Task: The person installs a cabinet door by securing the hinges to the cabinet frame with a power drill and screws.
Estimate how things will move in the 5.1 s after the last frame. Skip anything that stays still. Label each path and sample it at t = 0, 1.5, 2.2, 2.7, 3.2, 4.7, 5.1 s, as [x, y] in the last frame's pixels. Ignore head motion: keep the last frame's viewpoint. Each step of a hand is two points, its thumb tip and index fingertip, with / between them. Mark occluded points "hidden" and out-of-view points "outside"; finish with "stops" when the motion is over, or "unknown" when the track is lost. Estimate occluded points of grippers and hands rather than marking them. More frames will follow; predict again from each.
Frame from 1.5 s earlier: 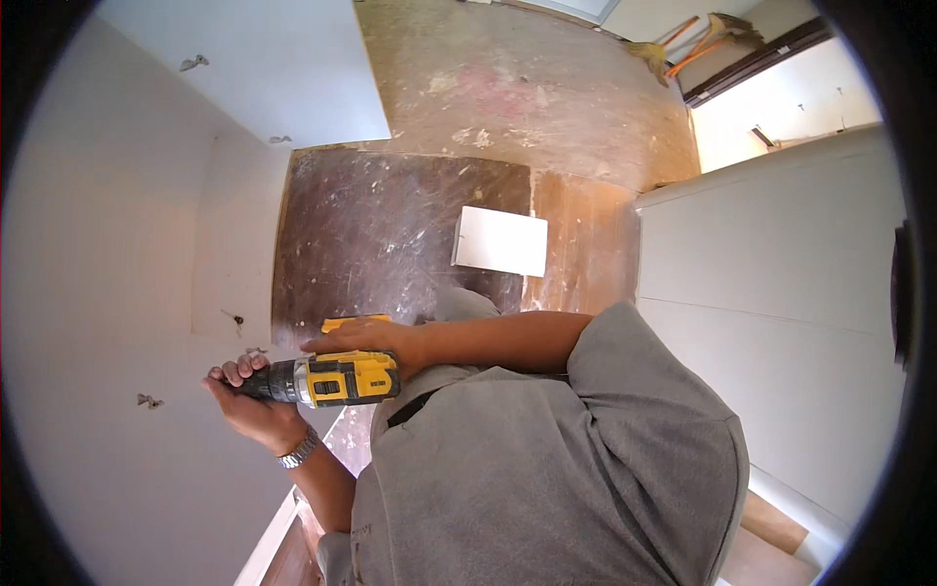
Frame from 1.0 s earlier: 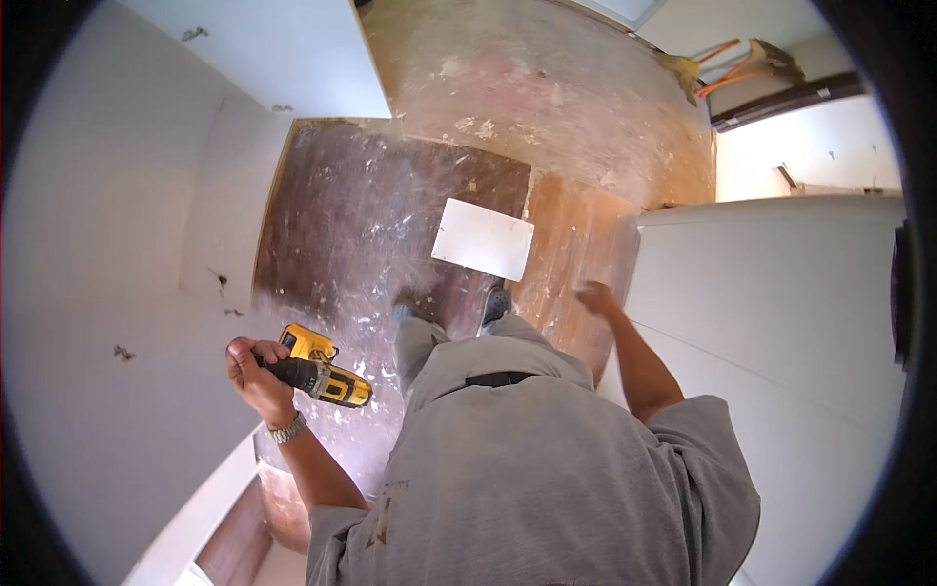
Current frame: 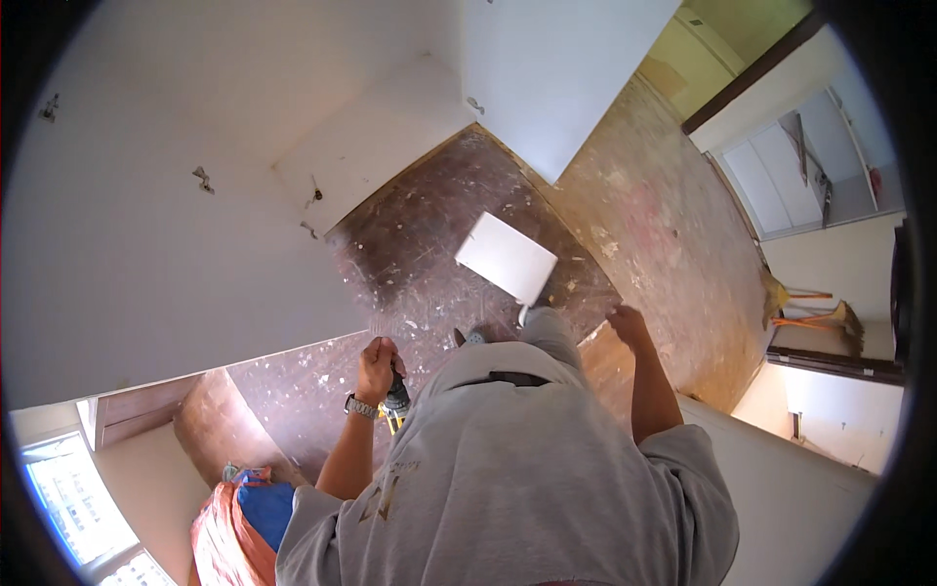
yellow and black cordless drill: [394, 398] [254, 93] hidden hidden hidden hidden hidden
left hand: [388, 340]/[396, 354] [134, 103]/[153, 90] unknown
right hand: [607, 315]/[612, 308] [279, 125]/[253, 116] unknown

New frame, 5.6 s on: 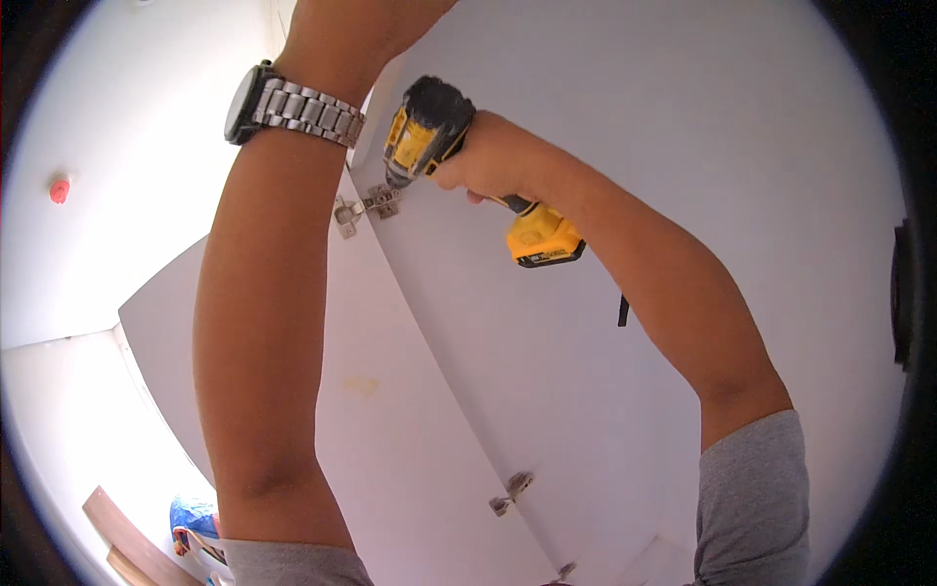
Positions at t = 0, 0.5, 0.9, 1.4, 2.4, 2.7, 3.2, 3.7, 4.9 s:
yellow and black cordless drill: [429, 135] [442, 141] [445, 140] [446, 142] [456, 140] [455, 157] [459, 161] [462, 161] [473, 164]
left hand: outside outside [435, 13]/outside [370, 195]/[366, 189] [373, 197]/[372, 194] [369, 207]/[364, 207] [373, 206]/[368, 204] [375, 210]/[367, 207] [376, 207]/[376, 202]
right hand: [448, 185]/[444, 174] [451, 186]/[449, 181] [449, 186]/[444, 176] [450, 185]/[443, 177] [452, 180]/[446, 177] [450, 182]/[446, 182] [457, 180]/[455, 181] [463, 182]/[460, 181] [470, 183]/[468, 183]

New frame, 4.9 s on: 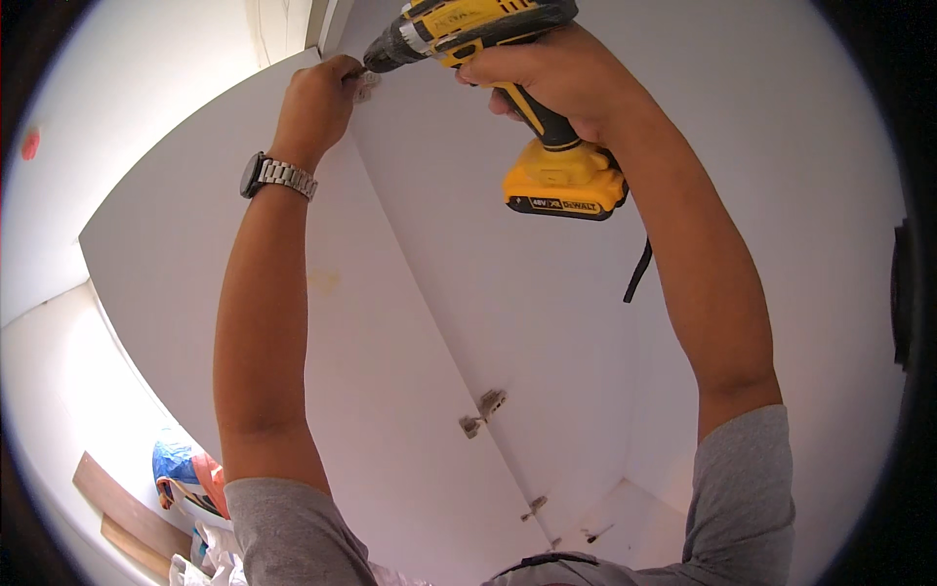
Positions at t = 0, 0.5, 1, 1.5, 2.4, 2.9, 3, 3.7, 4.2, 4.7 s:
yellow and black cordless drill: [479, 35] [466, 24] [454, 36] [460, 42] [442, 30] [440, 28] [443, 27] [451, 22] [475, 27] [607, 426]
left hand: [356, 78]/[359, 71] [373, 62]/[377, 59] [360, 78]/[374, 63] [357, 79]/[367, 65] [356, 78]/[361, 62] [354, 75]/[362, 64] [355, 74]/[363, 63] [358, 69]/[370, 56] [373, 61]/[379, 48] [399, 425]/[392, 404]
right hand: [469, 64]/[469, 62] [463, 80]/[466, 67] [451, 93]/[457, 81] [455, 98]/[460, 89] [445, 89]/[452, 82] [440, 84]/[454, 82] [442, 84]/[454, 84] [448, 91]/[444, 71] [461, 78]/[468, 75] [592, 463]/[589, 422]

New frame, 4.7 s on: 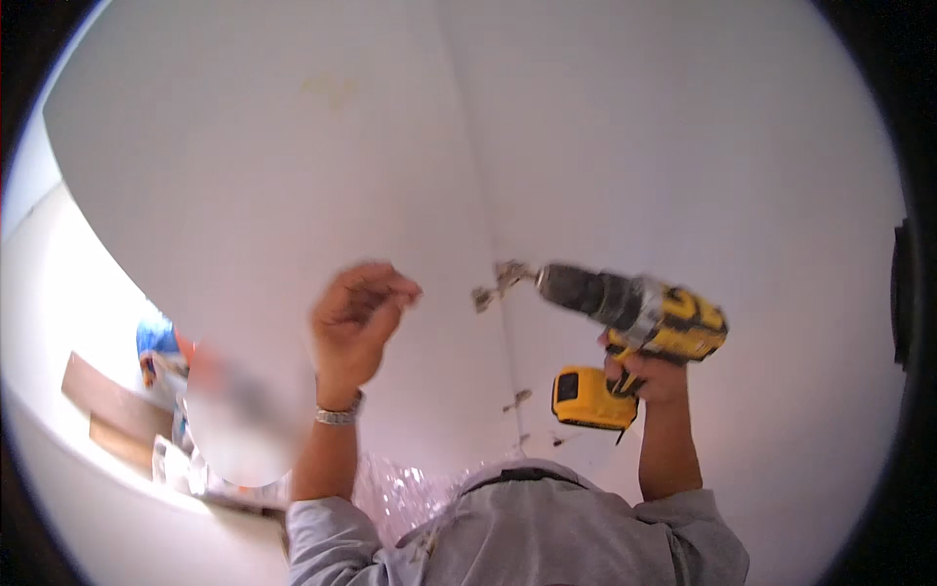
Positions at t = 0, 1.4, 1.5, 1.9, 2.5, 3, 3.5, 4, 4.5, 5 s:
yellow and black cordless drill: [644, 319] [595, 375] [595, 374] [595, 368] [600, 366] [594, 367] [590, 370] [591, 370] [586, 368] [598, 249]
small metal screw: hidden [480, 454] [483, 455] [490, 455] [490, 450] [480, 439] [456, 425] [448, 407] [444, 382] hidden
left hand: [393, 298]/[385, 268] [467, 465]/[453, 448] [470, 466]/[456, 450] [482, 465]/[465, 449] [484, 454]/[470, 445] [469, 447]/[452, 433] [447, 438]/[452, 427] [434, 411]/[445, 402] [422, 389]/[435, 378] [440, 121]/[455, 120]
right hand: [624, 364]/[623, 311] [619, 402]/[598, 386] [619, 399]/[598, 385] [619, 395]/[601, 381] [625, 393]/[606, 376] [615, 400]/[598, 386] [607, 408]/[591, 395] [604, 412]/[589, 398] [593, 407]/[582, 396] [603, 283]/[596, 223]

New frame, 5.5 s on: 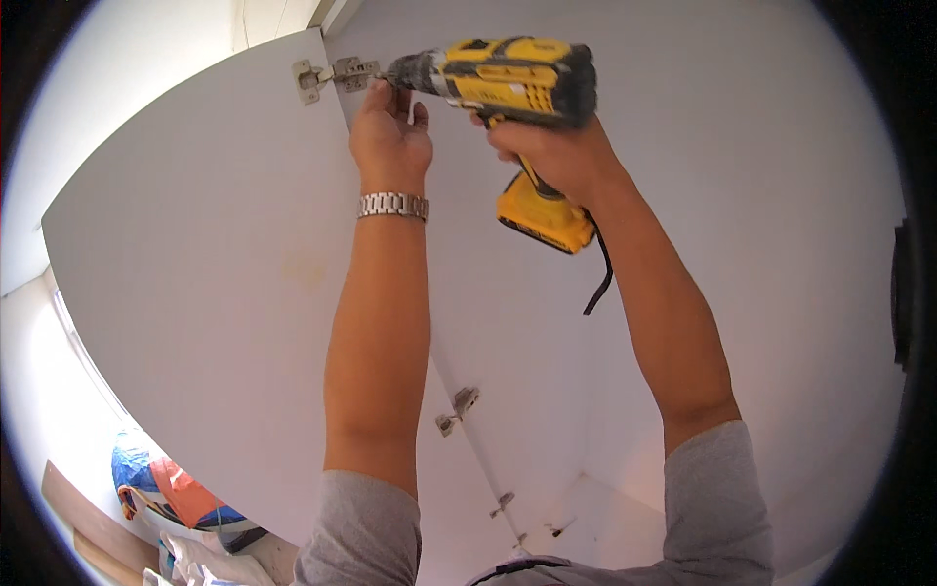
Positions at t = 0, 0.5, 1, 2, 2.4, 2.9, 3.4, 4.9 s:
yellow and black cordless drill: [505, 88] [464, 31] outside outside outside outside outside outside
left hand: [379, 88]/[383, 78] [402, 66]/[384, 45] [409, 63]/[387, 52] [347, 52]/[346, 68] [339, 61]/[344, 74] [339, 59]/[328, 75] [345, 53]/[340, 70] unknown
right hand: [500, 138]/[487, 120] [467, 78]/[452, 61] [456, 49]/[438, 38] [445, 33]/[438, 25] [432, 36]/[425, 29] [429, 35]/[424, 30] [432, 36]/[426, 30] [424, 44]/[427, 44]

